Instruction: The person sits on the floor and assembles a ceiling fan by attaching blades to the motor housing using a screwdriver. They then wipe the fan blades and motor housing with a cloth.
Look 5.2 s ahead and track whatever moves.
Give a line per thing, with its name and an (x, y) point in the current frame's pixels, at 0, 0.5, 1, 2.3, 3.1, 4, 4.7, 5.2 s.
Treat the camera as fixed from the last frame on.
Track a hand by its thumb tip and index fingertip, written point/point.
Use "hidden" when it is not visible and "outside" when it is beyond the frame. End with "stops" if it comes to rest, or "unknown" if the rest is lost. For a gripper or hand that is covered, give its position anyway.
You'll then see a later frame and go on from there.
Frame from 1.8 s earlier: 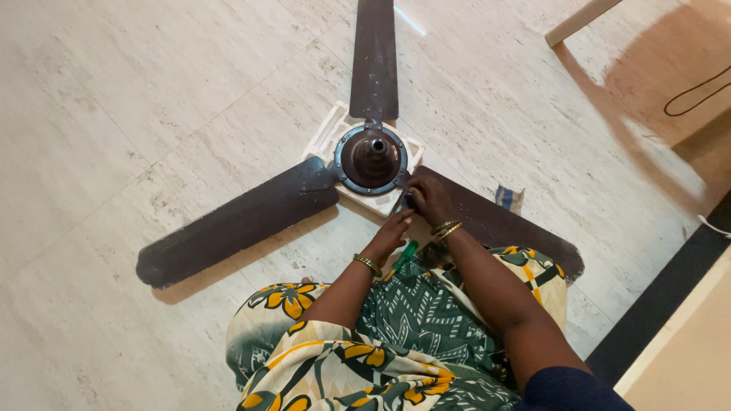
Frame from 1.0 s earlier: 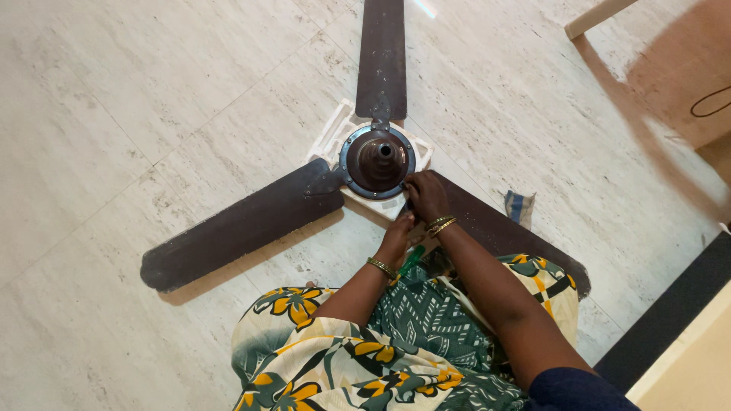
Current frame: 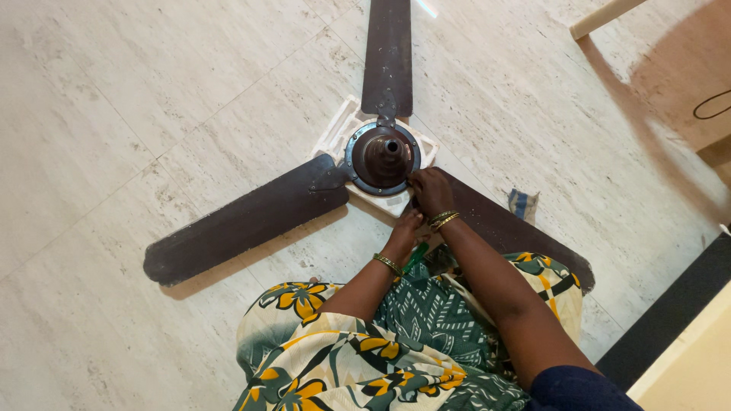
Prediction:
green-handled screwdriver: (416, 257) (416, 257) (416, 257) (416, 257) (416, 257) hidden (425, 249) (478, 179)
left hand: (419, 214)/(423, 207) (419, 211)/(425, 205) (418, 212)/(427, 205) (412, 204)/(426, 202) (409, 205)/(425, 207) (364, 192)/(375, 187) (376, 191)/(379, 185) (432, 216)/(431, 208)
right hand: (413, 182)/(412, 178) (409, 182)/(412, 179) (409, 182)/(414, 179) (409, 182)/(413, 178) (407, 181)/(415, 176) (408, 270)/(403, 262) (423, 254)/(426, 240) (486, 182)/(495, 161)

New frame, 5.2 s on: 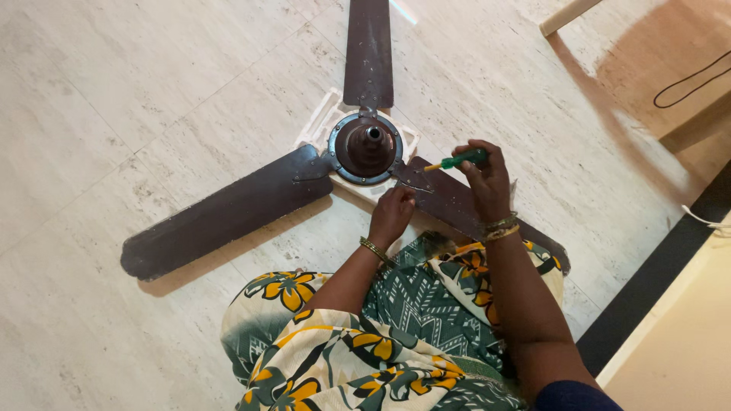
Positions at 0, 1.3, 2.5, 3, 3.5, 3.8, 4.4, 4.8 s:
green-handled screwdriver: (455, 161) (428, 155) (428, 155) (423, 153) (419, 154) stops
left hand: (413, 202)/(412, 194) (421, 233)/(425, 200) stops
right hand: (463, 164)/(470, 143) (429, 156)/(442, 144) (425, 155)/(441, 146) (418, 155)/(432, 128) (421, 161)/(422, 130) (421, 161)/(417, 139) (422, 160)/(419, 139) (418, 162)/(416, 145)

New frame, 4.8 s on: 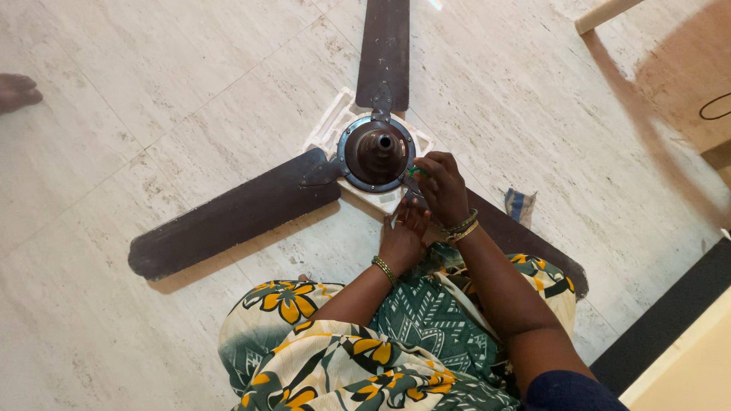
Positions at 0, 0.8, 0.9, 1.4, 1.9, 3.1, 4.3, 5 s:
green-handled screwdriver: (416, 171) (421, 167) (422, 165) (427, 166) (427, 168) (416, 173) (430, 166) (429, 169)
right hand: (419, 178)/(418, 161) (419, 171)/(424, 155) (420, 171)/(426, 153) (430, 165)/(432, 154) (428, 165)/(435, 155) (421, 174)/(423, 156) (436, 166)/(442, 146) (435, 169)/(440, 148)

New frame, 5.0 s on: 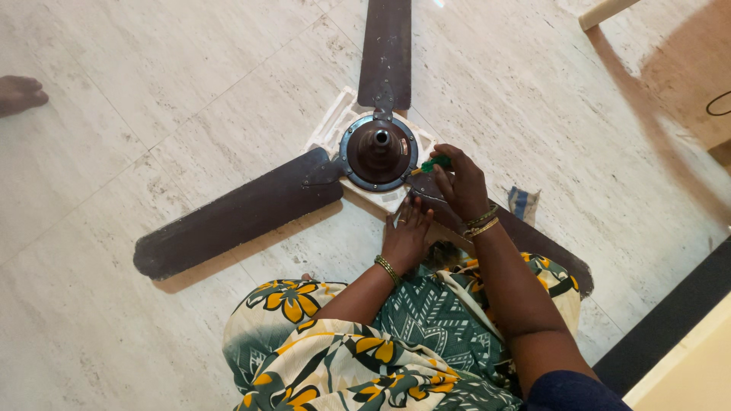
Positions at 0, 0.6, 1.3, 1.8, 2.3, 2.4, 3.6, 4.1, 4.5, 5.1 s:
left hand: (426, 243)/(431, 211) (425, 240)/(429, 209) (420, 222)/(417, 193) (420, 222)/(416, 194) (420, 221)/(417, 194) (419, 221)/(416, 194) (420, 223)/(413, 191) stops
right hand: (435, 166)/(439, 145) (435, 166)/(441, 146) (436, 173)/(441, 153) (436, 173)/(443, 152) (436, 172)/(443, 152) (436, 173)/(443, 153) (435, 172)/(451, 154) (433, 172)/(453, 158) (429, 175)/(447, 157) (428, 175)/(446, 157)

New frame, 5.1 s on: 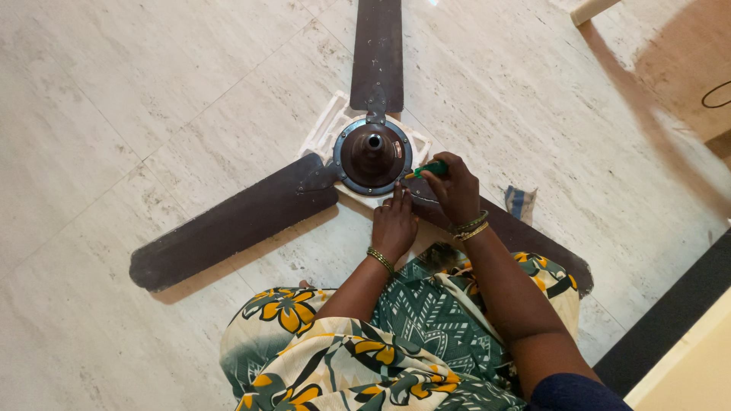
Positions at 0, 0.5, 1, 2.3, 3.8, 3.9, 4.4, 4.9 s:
green-handled screwdriver: (425, 170) (422, 171) (414, 174) stops
left hand: (414, 219)/(406, 190) (414, 221)/(406, 191) (414, 220)/(406, 190) (409, 180)/(411, 163) (406, 179)/(408, 163) (408, 178)/(409, 163) (406, 180)/(409, 164) (402, 180)/(406, 164)
right hand: (421, 174)/(438, 156) (417, 174)/(435, 156) (418, 180)/(416, 155) (430, 179)/(416, 162) (413, 188)/(415, 157) stops

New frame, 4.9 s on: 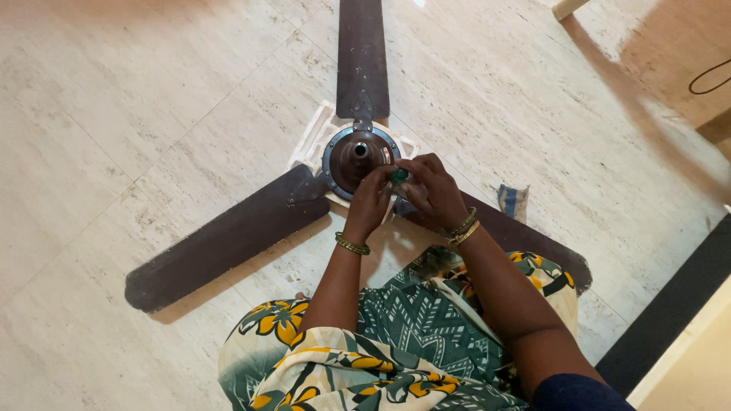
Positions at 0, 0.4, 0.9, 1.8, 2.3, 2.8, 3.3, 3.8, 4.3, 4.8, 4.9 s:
green-handled screwdriver: (397, 176) (400, 182) (401, 183) (401, 180) (402, 177) (406, 175) (427, 170) (386, 252) (389, 246) (384, 249) (383, 252)
left hand: (391, 185)/(394, 169) (401, 189)/(396, 173) (399, 190)/(395, 172) (398, 189)/(397, 172) (385, 184)/(391, 158) (382, 183)/(387, 162) (371, 174)/(375, 156) (350, 177)/(354, 159) (326, 214)/(328, 192) (375, 292)/(372, 270) (375, 290)/(372, 267)
right hand: (401, 190)/(404, 163) (395, 193)/(409, 167) (395, 193)/(412, 171) (397, 188)/(413, 168) (402, 186)/(402, 164) (405, 181)/(411, 160) (437, 168)/(445, 151) (411, 244)/(407, 239) (407, 237)/(406, 224) (393, 253)/(388, 240) (391, 255)/(390, 244)

